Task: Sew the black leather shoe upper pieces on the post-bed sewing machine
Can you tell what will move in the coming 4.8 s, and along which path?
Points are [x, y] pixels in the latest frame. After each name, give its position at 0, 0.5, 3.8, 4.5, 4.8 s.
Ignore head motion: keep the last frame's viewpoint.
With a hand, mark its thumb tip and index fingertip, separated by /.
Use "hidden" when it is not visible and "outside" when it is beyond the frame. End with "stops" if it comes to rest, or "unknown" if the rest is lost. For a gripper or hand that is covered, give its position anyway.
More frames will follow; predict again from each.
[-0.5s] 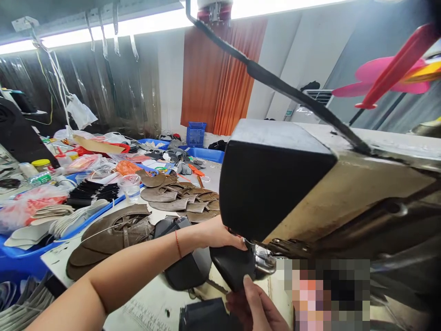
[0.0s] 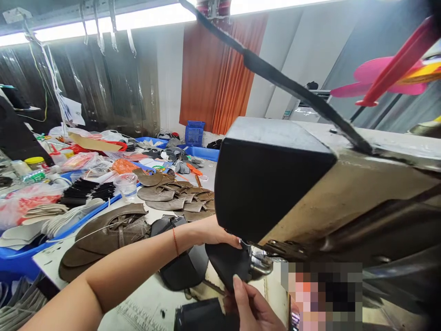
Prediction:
black leather upper piece: hidden hidden [227, 285] [229, 264] [230, 261]
left hand: [245, 251]/[248, 233] [242, 244]/[246, 223] [246, 272]/[237, 264] [242, 254]/[239, 240] [243, 251]/[243, 234]

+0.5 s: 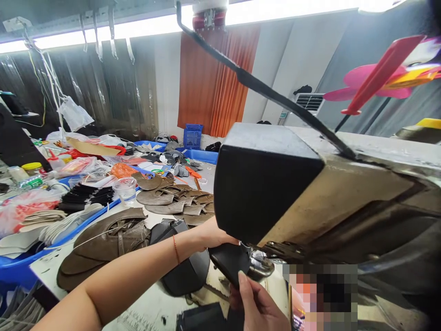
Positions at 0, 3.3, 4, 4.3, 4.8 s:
black leather upper piece: hidden [228, 287] [230, 266] [231, 263] [229, 250]
left hand: [242, 246]/[245, 225] [247, 274]/[238, 267] [242, 257]/[240, 242] [243, 254]/[243, 236] [239, 235]/[243, 228]

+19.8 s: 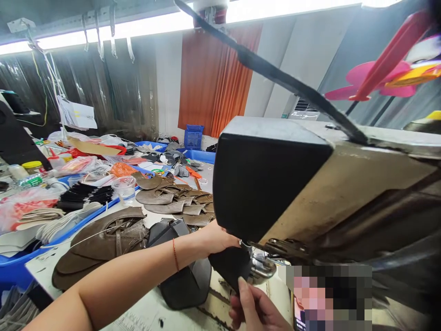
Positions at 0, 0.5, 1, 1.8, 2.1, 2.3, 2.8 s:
black leather upper piece: [231, 264] [232, 250] [210, 275] hidden hidden hidden hidden
stack of black leather pieces: [179, 264] [179, 264] [179, 264] [173, 257] [174, 253] [173, 254] [174, 240]

